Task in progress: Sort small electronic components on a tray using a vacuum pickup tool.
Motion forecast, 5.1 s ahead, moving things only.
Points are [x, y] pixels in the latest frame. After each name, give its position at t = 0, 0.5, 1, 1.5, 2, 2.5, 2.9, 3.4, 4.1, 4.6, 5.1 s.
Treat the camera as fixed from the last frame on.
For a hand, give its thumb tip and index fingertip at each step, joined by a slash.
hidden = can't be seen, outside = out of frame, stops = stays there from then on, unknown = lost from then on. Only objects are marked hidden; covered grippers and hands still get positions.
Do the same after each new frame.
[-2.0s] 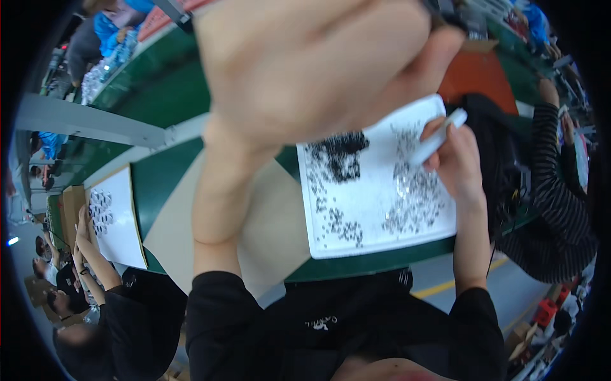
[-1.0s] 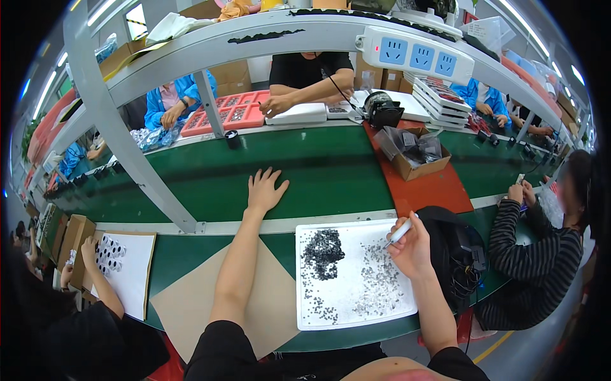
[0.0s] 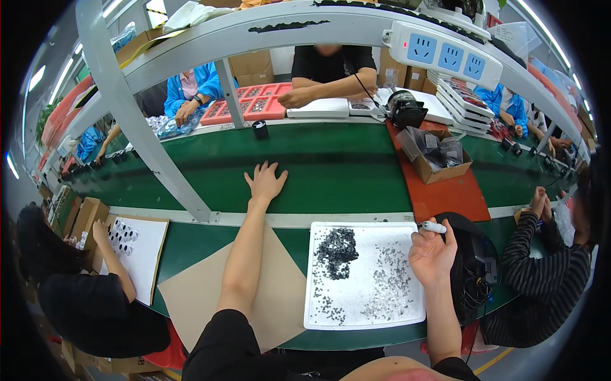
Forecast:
white pen-shaped pickup tool: [432, 227] [428, 224] [423, 219] [419, 217] [416, 205] [404, 212] [394, 224] [394, 225] [363, 179] [371, 203] [374, 217]
left hand: [284, 174]/[274, 165] [284, 169]/[276, 160] [289, 171]/[277, 158] [295, 172]/[284, 160] [299, 172]/[291, 162] [401, 230]/[401, 220] [397, 240]/[402, 227] [398, 241]/[401, 230] [377, 193]/[377, 183] [378, 222]/[383, 216] [394, 237]/[396, 226]
right hand: [446, 221]/[434, 219] [446, 218]/[429, 216] [444, 217]/[426, 212] [442, 217]/[425, 212] [434, 217]/[419, 210] [423, 226]/[407, 217] [416, 229]/[397, 228] [416, 231]/[396, 230] [438, 226]/[412, 212] [441, 240]/[402, 224] [440, 246]/[395, 229]

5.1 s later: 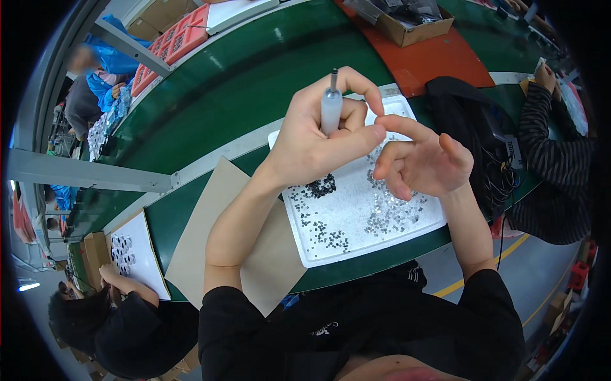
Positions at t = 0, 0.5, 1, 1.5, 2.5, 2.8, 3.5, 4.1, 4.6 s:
white pen-shaped pickup tool: [331, 108] [327, 105] [328, 105] [329, 106] [343, 113] [344, 111] [336, 111] [333, 119] [333, 108]
left hand: [373, 129]/[371, 112] [375, 124]/[370, 110] [374, 125]/[370, 110] [371, 128]/[369, 110] [359, 128]/[366, 120] [357, 127]/[365, 108] [379, 130]/[373, 100] [376, 140]/[384, 113] [375, 134]/[379, 119]
right hand: [449, 131]/[373, 115] [453, 132]/[372, 113] [458, 133]/[372, 114] [458, 140]/[369, 117] [459, 148]/[364, 124] [466, 156]/[363, 123] [413, 208]/[362, 112] [370, 179]/[375, 120] [371, 175]/[381, 110]

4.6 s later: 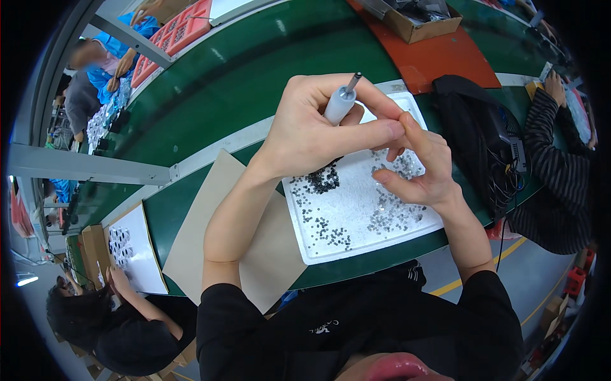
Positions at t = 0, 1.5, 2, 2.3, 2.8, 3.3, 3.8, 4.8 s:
white pen-shaped pickup tool: [341, 104] [363, 85] [368, 89] [370, 89] [356, 99] [340, 89] [340, 87] [351, 112]
left hand: [384, 133]/[389, 117] [406, 114]/[402, 110] [405, 110]/[407, 102] [408, 108]/[408, 101] [398, 113]/[402, 108] [383, 91]/[390, 93] [386, 91]/[391, 89] [394, 130]/[399, 96]
right hand: [376, 174]/[390, 108] [392, 156]/[419, 94] [390, 157]/[414, 93] [391, 160]/[418, 92] [377, 169]/[403, 96] [431, 171]/[393, 86] [503, 128]/[397, 88] [442, 239]/[393, 101]

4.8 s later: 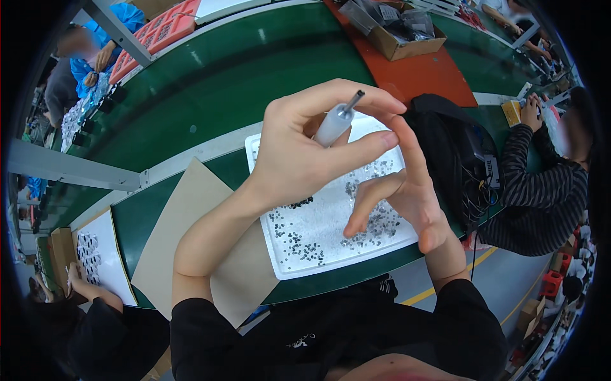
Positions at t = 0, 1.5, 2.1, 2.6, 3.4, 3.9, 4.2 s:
white pen-shaped pickup tool: [335, 124] [326, 123] [345, 160] [344, 157] [335, 112] [344, 128] [353, 145]
left hand: [377, 143]/[385, 110] [371, 148]/[376, 128] [393, 192]/[399, 169] [396, 176]/[407, 158] [394, 135]/[390, 114] [380, 155]/[385, 140] [374, 183]/[387, 165]
right hand: [425, 250]/[375, 115] [496, 218]/[381, 114] [498, 210]/[396, 166] [497, 203]/[398, 150] [490, 189]/[390, 109] [490, 138]/[422, 99] [488, 130]/[460, 125]

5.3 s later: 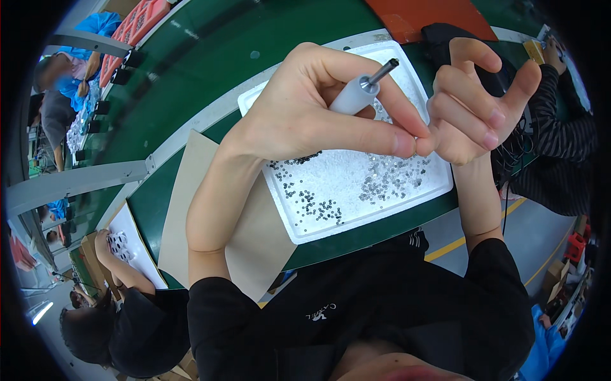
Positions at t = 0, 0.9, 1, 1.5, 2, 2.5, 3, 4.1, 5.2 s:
white pen-shaped pickup tool: [355, 96] [376, 115] [372, 108] [367, 90] [388, 79] [409, 54] [422, 44] [374, 86] [372, 65]
black round motor housing with red wire: hidden hidden hidden hidden [135, 49] [135, 49] [154, 32] [325, 35] [341, 30]
left hand: [387, 152]/[401, 132] [405, 162]/[413, 147] [414, 156]/[420, 138] [402, 138]/[413, 121] [428, 96]/[434, 64] outside [164, 28]/[151, 32] [272, 6]/[304, 16] [307, 3]/[302, 11]
right hand: [532, 73]/[493, 68] [535, 80]/[494, 72] [524, 68]/[482, 60] [517, 57]/[477, 52] [425, 96]/[391, 59] [401, 75]/[380, 64] [423, 55]/[403, 61] [372, 94]/[370, 89] [386, 68]/[374, 105]

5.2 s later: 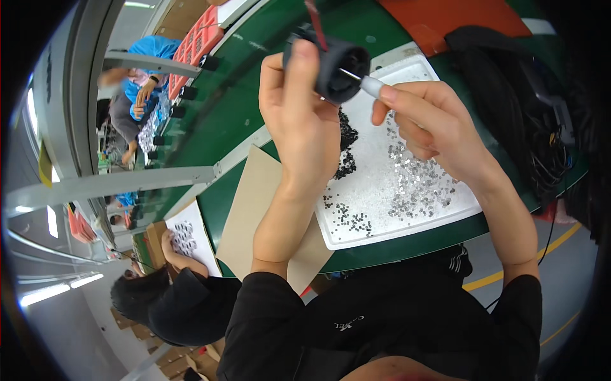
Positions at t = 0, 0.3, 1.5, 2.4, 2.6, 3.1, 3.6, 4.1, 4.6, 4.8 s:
white pen-shaped pickup tool: [376, 90] [403, 90] [457, 96] [440, 56] [449, 70] [450, 68] [450, 68] [449, 58] [404, 102] [395, 118]
black round motor housing with red wire: [331, 68] [265, 73] hidden hidden hidden hidden hidden hidden hidden hidden
black round motor housing: hidden [201, 61] [201, 61] [212, 63] [220, 67] [240, 101] [233, 109] [241, 98] hidden hidden
left hand: [299, 51]/[305, 53] [214, 65]/[252, 52] [296, 29]/[282, 25] [217, 53]/[208, 59] [220, 62]/[219, 66] [261, 83]/[245, 78] [252, 84]/[240, 80] [252, 83]/[241, 75] [252, 87]/[239, 81] [254, 87]/[242, 81]
right hand: [387, 91]/[385, 127] [400, 72]/[394, 108] [455, 114]/[434, 110] [422, 53]/[410, 51] [421, 49]/[422, 67] [425, 54]/[441, 78] [426, 52]/[441, 77] [426, 45]/[433, 65] [390, 99]/[386, 95] [381, 119]/[378, 109]

